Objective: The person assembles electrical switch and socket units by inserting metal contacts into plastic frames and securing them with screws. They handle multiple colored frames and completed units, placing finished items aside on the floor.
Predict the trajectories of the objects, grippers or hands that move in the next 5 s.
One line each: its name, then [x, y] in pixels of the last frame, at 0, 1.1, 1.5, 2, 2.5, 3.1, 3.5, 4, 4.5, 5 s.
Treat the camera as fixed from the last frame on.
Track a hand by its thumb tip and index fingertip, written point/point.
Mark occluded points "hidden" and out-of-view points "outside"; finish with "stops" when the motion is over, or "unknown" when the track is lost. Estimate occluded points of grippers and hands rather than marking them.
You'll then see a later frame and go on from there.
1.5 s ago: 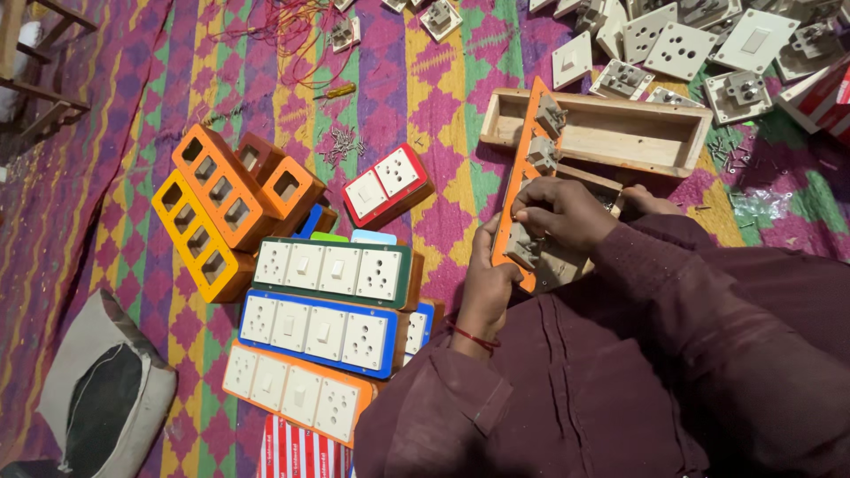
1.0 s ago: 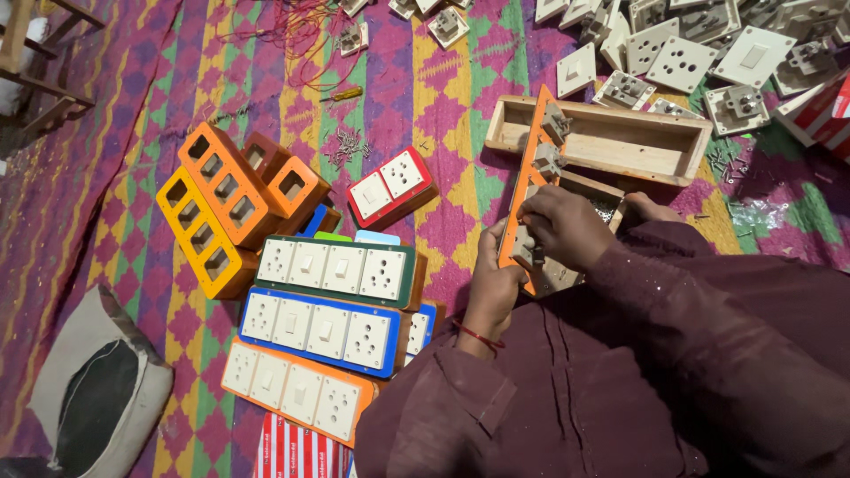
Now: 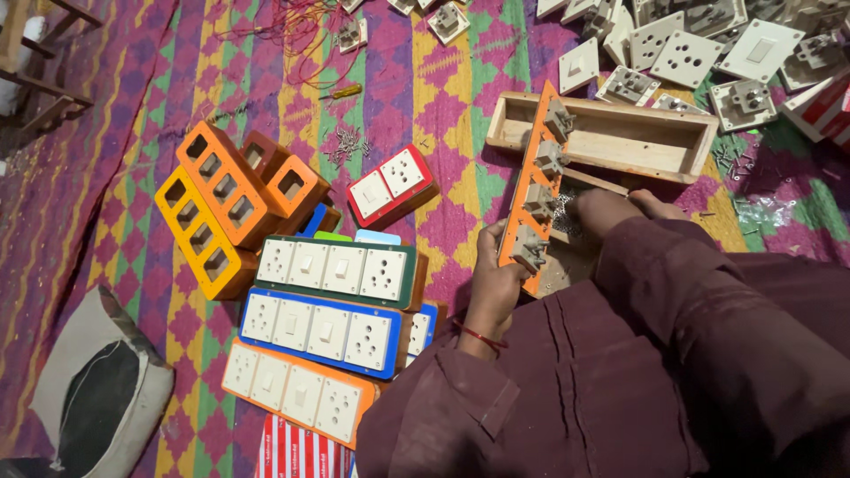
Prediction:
orange faceplate with four switch modules: [538, 187] [536, 184] [520, 179] [516, 166] [520, 167] [526, 184] [544, 168] [532, 164] [536, 157] [532, 156]
left hand: [524, 269]/[512, 223] [526, 259]/[515, 217] [512, 245]/[495, 206] [507, 240]/[495, 201] [508, 249]/[494, 206] [520, 263]/[507, 217] [523, 259]/[517, 218] [520, 251]/[507, 214] [512, 242]/[495, 233] [511, 237]/[492, 227]
right hand: [581, 214]/[574, 216] [540, 218]/[533, 213] [519, 207]/[516, 207] [523, 201]/[521, 194] [532, 228]/[529, 207] [532, 241]/[531, 219] [553, 232]/[538, 214] [596, 206]/[579, 192] [585, 209]/[577, 207] [566, 188]/[560, 188]

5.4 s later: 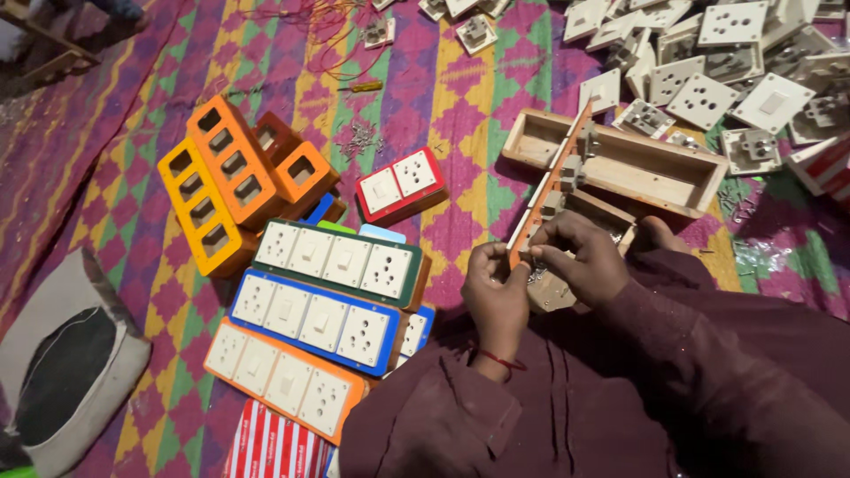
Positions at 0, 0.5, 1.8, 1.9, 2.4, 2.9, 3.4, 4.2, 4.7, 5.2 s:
orange faceplate with four switch modules: [556, 187] [551, 189] [554, 190] [555, 188] [562, 190] [564, 190] [560, 182] [566, 198] [534, 200] [535, 204]
left hand: [524, 260]/[507, 248] [524, 261]/[508, 250] [525, 265]/[512, 252] [525, 264]/[511, 253] [523, 267]/[512, 250] [526, 263]/[513, 249] [525, 263]/[509, 250] [535, 288]/[528, 237] [515, 277]/[516, 258] [513, 278]/[514, 250]
right hand: [536, 252]/[538, 245] [525, 262]/[530, 248] [547, 258]/[533, 237] [548, 263]/[529, 246] [548, 258]/[535, 239] [554, 255]/[551, 222] [558, 246]/[548, 220] [556, 206]/[573, 193] [584, 250]/[578, 239] [573, 245]/[561, 239]

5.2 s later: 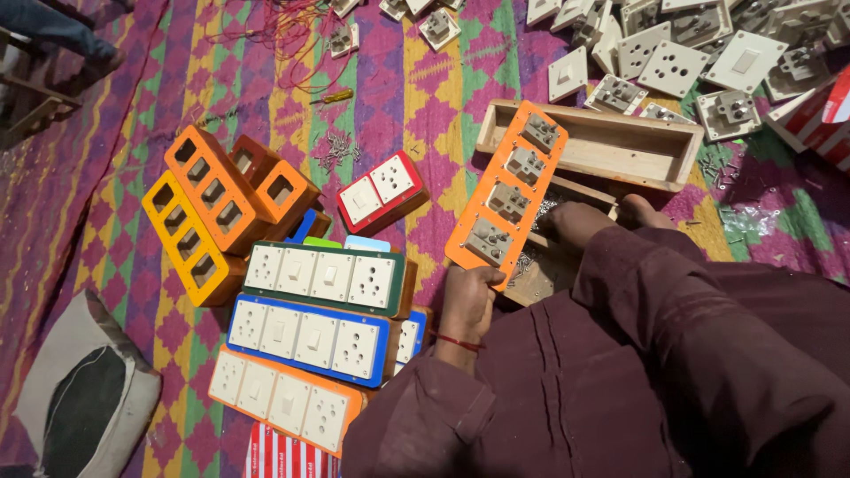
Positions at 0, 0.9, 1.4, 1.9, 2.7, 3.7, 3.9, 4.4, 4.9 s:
left hand: [495, 270]/[495, 242] [505, 270]/[504, 237] [508, 272]/[508, 237] [512, 268]/[509, 239] [514, 268]/[512, 242] [515, 267]/[514, 244] [514, 265]/[512, 246] stops
right hand: [557, 229]/[546, 224] [527, 246]/[523, 234] [526, 239]/[526, 229] [533, 240]/[527, 229] [529, 237]/[529, 230] [554, 234]/[546, 218] [574, 243]/[570, 223] [574, 211]/[581, 218] [571, 214]/[567, 207]

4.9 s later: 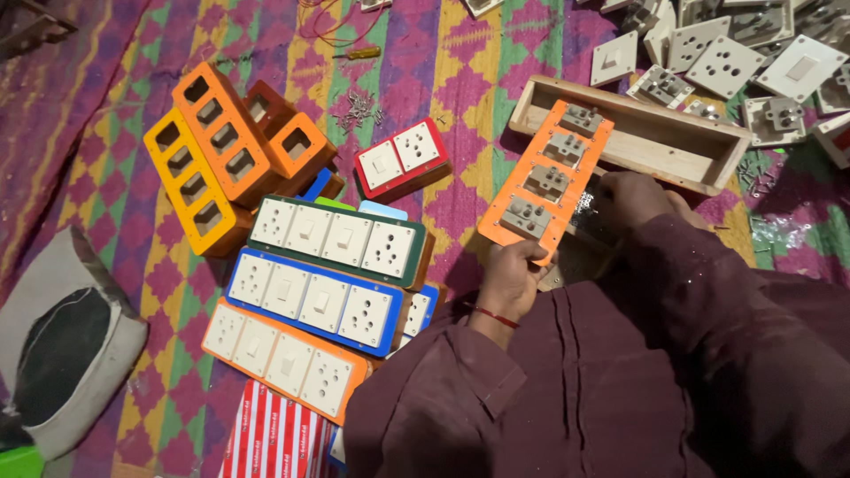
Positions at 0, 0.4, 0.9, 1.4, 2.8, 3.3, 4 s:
left hand: [539, 248]/[540, 232] [540, 250]/[539, 233] [543, 247]/[540, 233] [544, 246]/[540, 233] [543, 239]/[542, 239] [530, 236]/[523, 206] [534, 233]/[527, 203]
right hand: [604, 203]/[601, 195] [558, 209]/[567, 200] [553, 224]/[550, 213] [554, 224]/[550, 207] [553, 199]/[549, 180] [553, 201]/[546, 172] [551, 203]/[546, 172]

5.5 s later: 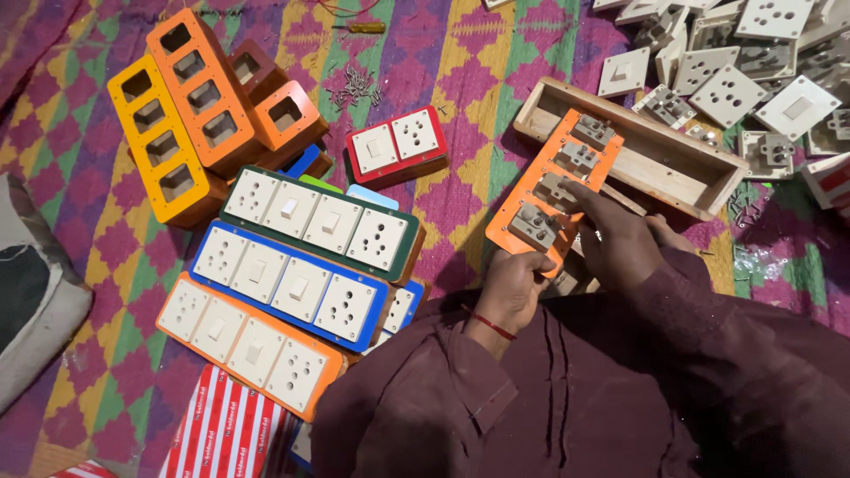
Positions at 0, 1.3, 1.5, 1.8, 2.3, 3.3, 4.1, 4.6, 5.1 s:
left hand: [548, 259]/[548, 239] [548, 261]/[546, 237] [550, 260]/[548, 238] [551, 261]/[549, 240] [552, 262]/[547, 239] [530, 247]/[530, 230] [538, 254]/[530, 232] stops
right hand: [579, 227]/[568, 183] [586, 233]/[572, 186] [591, 230]/[572, 181] [592, 232]/[571, 189] [591, 225]/[572, 187] [603, 239]/[601, 237] [607, 224]/[600, 214] [561, 255]/[552, 241] [550, 254]/[550, 241]

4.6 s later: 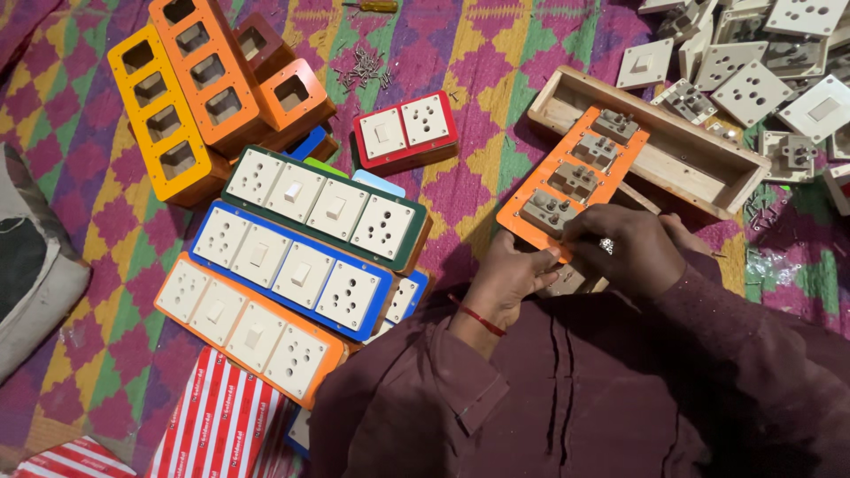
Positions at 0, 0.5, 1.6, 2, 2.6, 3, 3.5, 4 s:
right hand: [575, 252]/[566, 237] [564, 251]/[564, 237] [620, 238]/[614, 229] [612, 233]/[607, 228] [565, 250]/[564, 236] [567, 255]/[563, 238] [566, 257]/[562, 241] [565, 249]/[569, 244]

